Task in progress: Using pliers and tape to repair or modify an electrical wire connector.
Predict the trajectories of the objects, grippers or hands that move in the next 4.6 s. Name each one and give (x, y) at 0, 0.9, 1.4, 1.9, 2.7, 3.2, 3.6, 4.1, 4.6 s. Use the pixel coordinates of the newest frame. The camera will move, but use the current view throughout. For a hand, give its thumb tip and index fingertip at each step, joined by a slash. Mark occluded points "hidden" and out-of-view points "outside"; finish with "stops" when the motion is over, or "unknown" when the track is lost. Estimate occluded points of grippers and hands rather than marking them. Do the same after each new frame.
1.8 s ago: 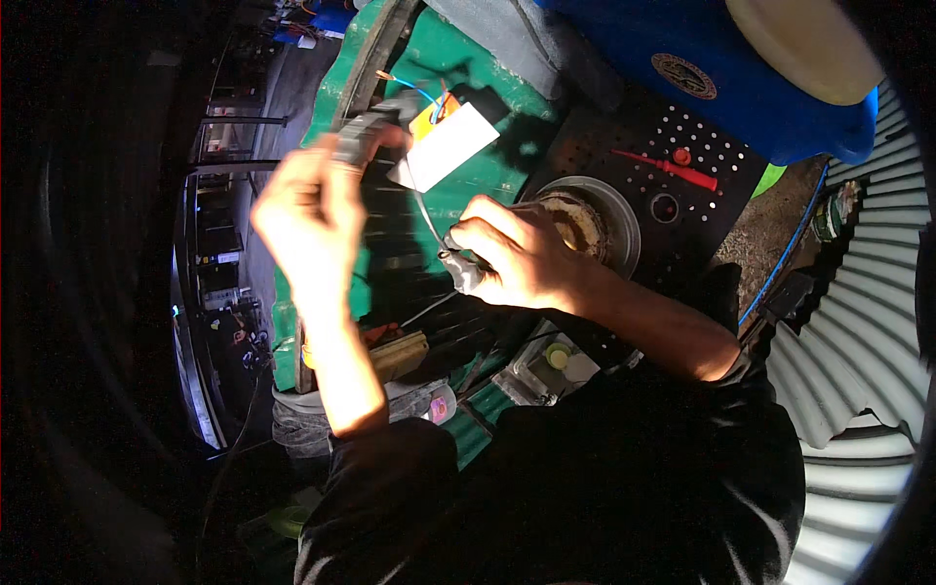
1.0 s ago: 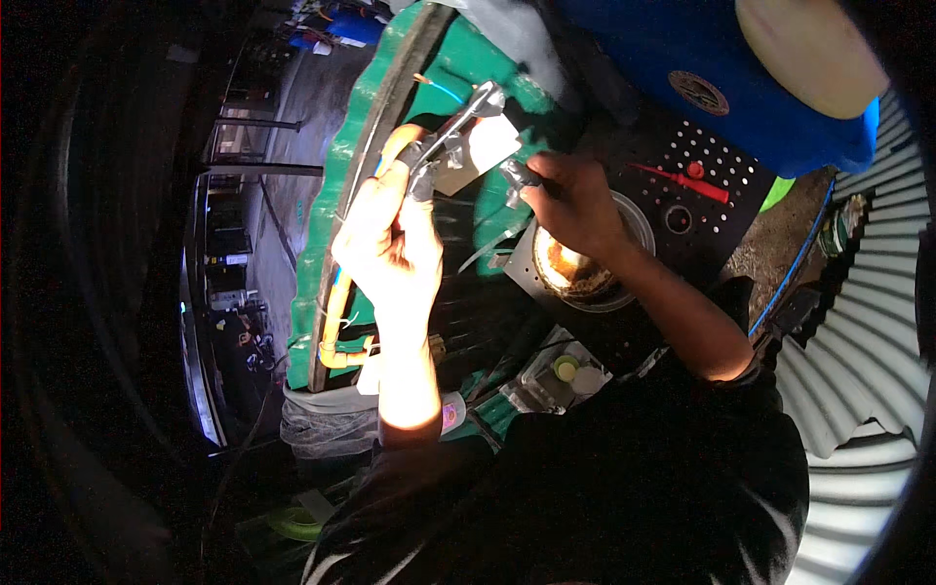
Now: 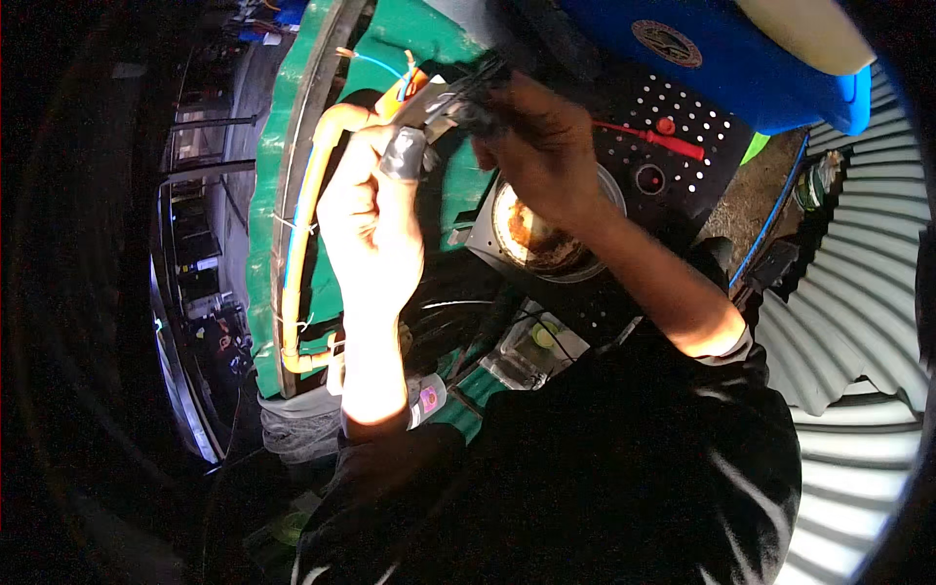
long-nose pliers with black handles: hidden hidden hidden hidden (621, 348) (596, 354) (551, 391) (470, 422) (444, 448)
black electrical wire: (436, 117) (417, 309) (327, 246) (394, 321) (478, 316) (438, 302) (410, 383) (364, 441) (361, 497)
black electrical wire: (483, 80) (525, 21) (503, 226) (479, 411) stops
left hand: (411, 146)/(420, 137) (339, 249)/(359, 250) (249, 199)/(263, 198) (402, 257)/(415, 216) (440, 336)/(451, 299) (423, 339)/(419, 299) (406, 397)/(391, 356) (372, 434)/(372, 411) (371, 471)/(348, 452)
right hand: (482, 128)/(460, 113) (554, 139)/(545, 99) (757, 202)/(764, 187) (620, 293)/(610, 269) (609, 382)/(607, 373) (599, 387)/(592, 362) (566, 427)/(558, 405) (527, 444)/(499, 457) (511, 452)/(465, 489)

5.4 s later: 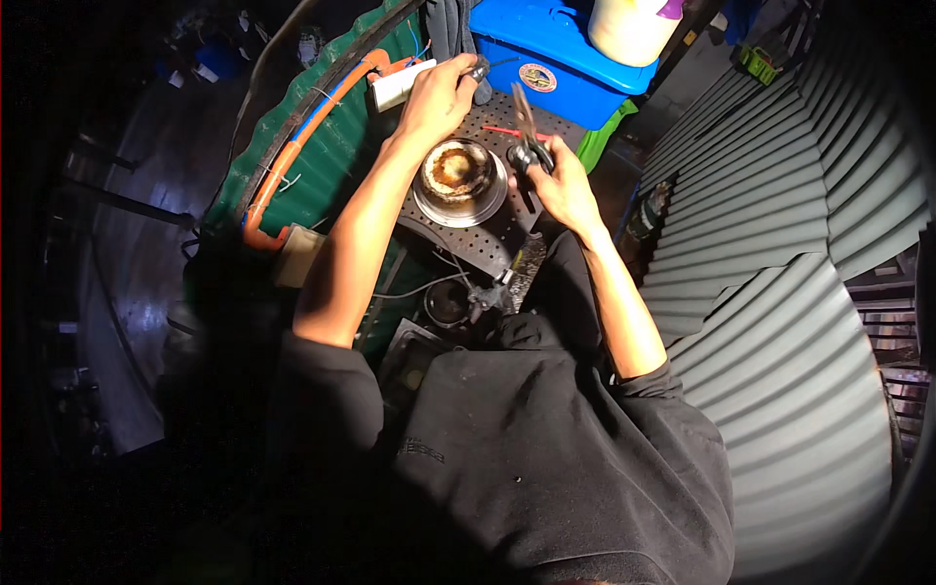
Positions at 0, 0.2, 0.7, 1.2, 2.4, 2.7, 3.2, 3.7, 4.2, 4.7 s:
long-nose pliers with black handles: (528, 135) (560, 163) (573, 269) (632, 261) (577, 166) (486, 33) (480, 18) (470, 24) (459, 31) (456, 26)
black electrical wire: (499, 63) (498, 73) hidden hidden (440, 88) (436, 51) hidden hidden hidden hidden
left hand: (476, 75)/(477, 55) (477, 84)/(479, 66) (443, 86)/(445, 76) unknown
right hand: (533, 168)/(541, 155) (548, 194)/(553, 182) (581, 272)/(556, 272) (628, 286)/(612, 278) (581, 196)/(593, 182) (508, 54)/(511, 39) (479, 20)/(491, 14) (447, 15)/(456, 14) (459, 30)/(457, 22) (437, 27)/(436, 20)

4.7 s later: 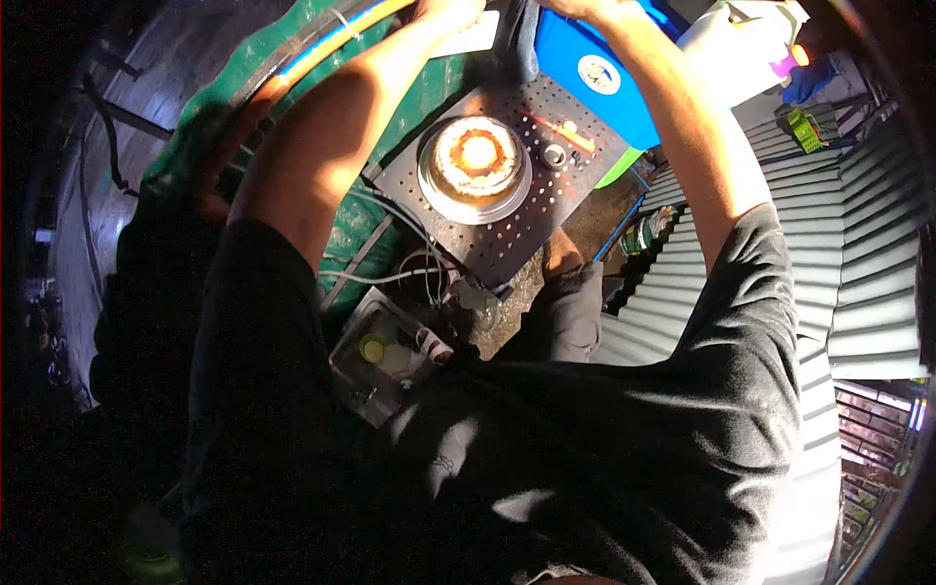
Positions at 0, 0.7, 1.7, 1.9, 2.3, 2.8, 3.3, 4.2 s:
left hand: outside outside outside outside (482, 1)/outside outside outside outside
right hand: outside outside (559, 27)/outside (560, 14)/outside (570, 4)/outside (550, 26)/(550, 19) outside (564, 5)/outside

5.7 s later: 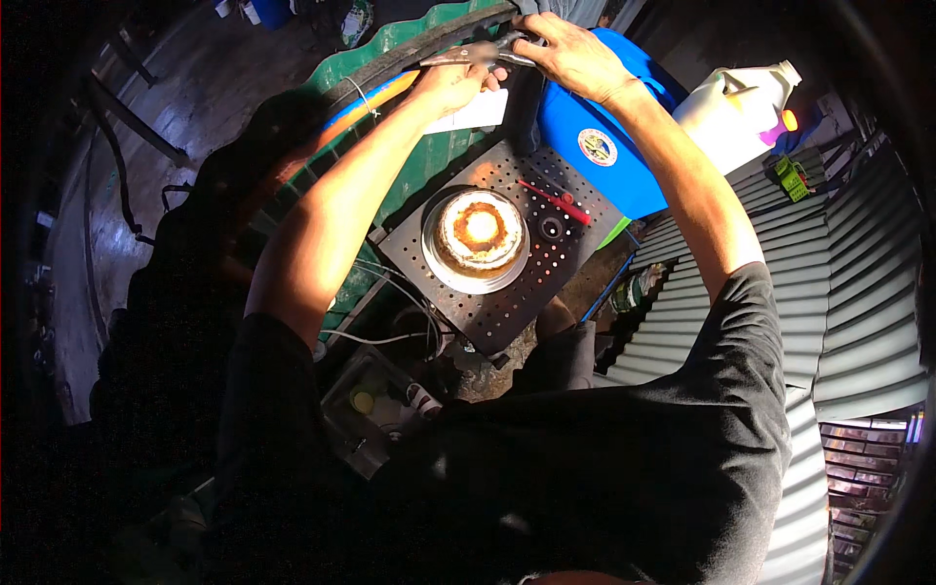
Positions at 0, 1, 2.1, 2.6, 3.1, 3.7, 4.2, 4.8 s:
long-nose pliers with black handles: (486, 53) (506, 68) (503, 49) (600, 208) (645, 314) (663, 345) (601, 344) (668, 302)
black electrical wire: (417, 297) (417, 297) (417, 297) (417, 297) (416, 276) (463, 311) (582, 226) (593, 240)
left hand: (485, 65)/(500, 65) (480, 48)/(484, 31) (485, 75)/(484, 71) (512, 166)/(528, 143) (448, 324)/(445, 321) (448, 287)/(454, 285) (467, 213)/(467, 207) (484, 234)/(507, 203)
right hand: (538, 60)/(523, 48) (512, 76)/(516, 79) (506, 50)/(513, 62) (589, 214)/(585, 206) (631, 335)/(624, 325) (648, 362)/(640, 350) (569, 381)/(591, 348) (635, 328)/(634, 315)

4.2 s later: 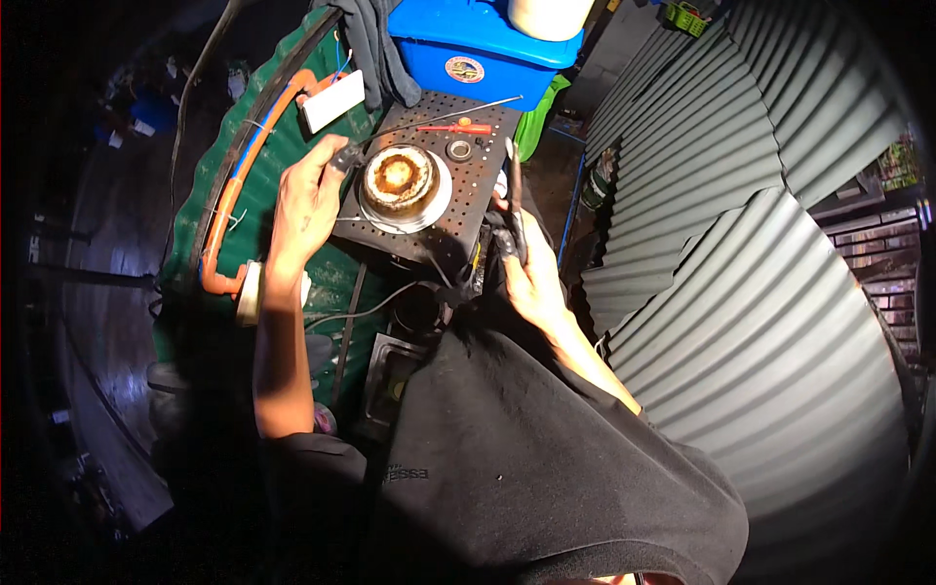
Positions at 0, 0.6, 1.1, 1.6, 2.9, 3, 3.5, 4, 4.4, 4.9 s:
long-nose pliers with black handles: (515, 202) (544, 139) (540, 137) (528, 125) (484, 129) (480, 128) (501, 134) (541, 110) (523, 113) (453, 153)
black electrical wire: (431, 118) (430, 120) (475, 99) (466, 115) (470, 114) (474, 115) (490, 133) (479, 161) (474, 168) (452, 176)
left hand: (348, 154)/(349, 153) (368, 163)/(375, 135) (487, 143)/(481, 106) (446, 145)/(461, 111) (410, 167)/(416, 138) (411, 170)/(417, 142) (443, 176)/(446, 153) (468, 178)/(474, 155) (475, 182)/(472, 172) (411, 213)/(427, 184)
right hand: (505, 244)/(508, 208) (529, 173)/(526, 164) (545, 189)/(532, 161) (539, 183)/(527, 155) (524, 181)/(514, 143) (512, 184)/(505, 141) (508, 186)/(513, 155) (540, 164)/(529, 122) (526, 160)/(518, 113) (473, 142)/(483, 120)

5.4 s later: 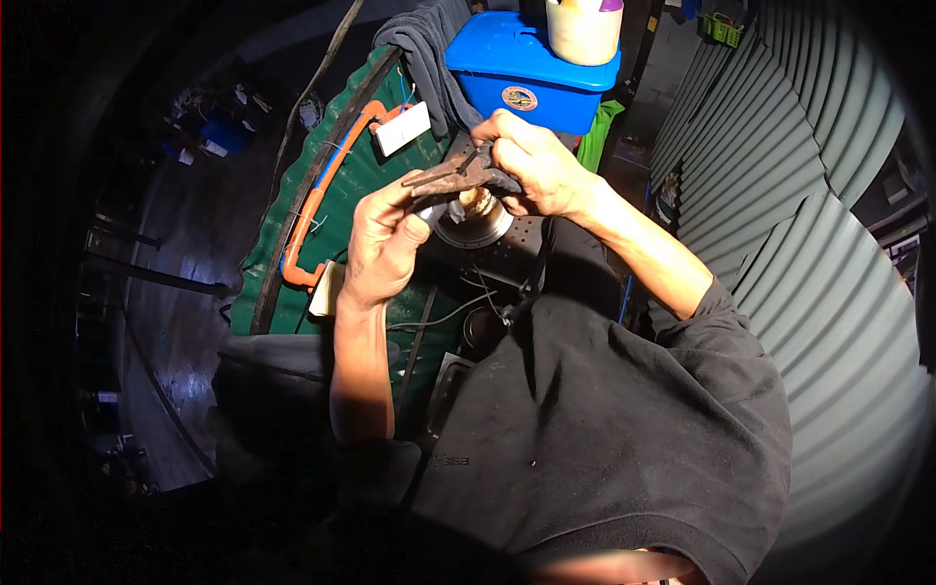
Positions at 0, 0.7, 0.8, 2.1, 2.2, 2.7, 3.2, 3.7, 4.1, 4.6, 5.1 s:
long-nose pliers with black handles: (471, 171) (489, 168) (487, 168) (483, 149) (493, 148) (498, 159) (484, 180) (500, 182) (489, 170) (480, 182) (470, 184)
black electrical wire: (468, 161) (488, 154) (485, 158) (475, 124) (483, 129) (472, 155) (465, 178) (478, 177) (465, 168) (453, 179) (449, 186)
left hand: (431, 213)/(456, 189) (466, 189)/(450, 178) (464, 189)/(449, 179) (447, 176)/(446, 154) (461, 175)/(459, 152) (480, 203)/(466, 156) (483, 223)/(451, 197) (477, 232)/(467, 189) (477, 207)/(445, 195) (470, 213)/(442, 200) (461, 224)/(444, 189)
right hand: (489, 184)/(496, 160) (509, 207)/(505, 176) (507, 205)/(506, 177) (507, 197)/(505, 192) (508, 193)/(502, 191) (509, 195)/(491, 202) (493, 224)/(493, 229) (501, 215)/(486, 216) (501, 211)/(494, 217) (486, 218)/(480, 226) (472, 219)/(465, 221)

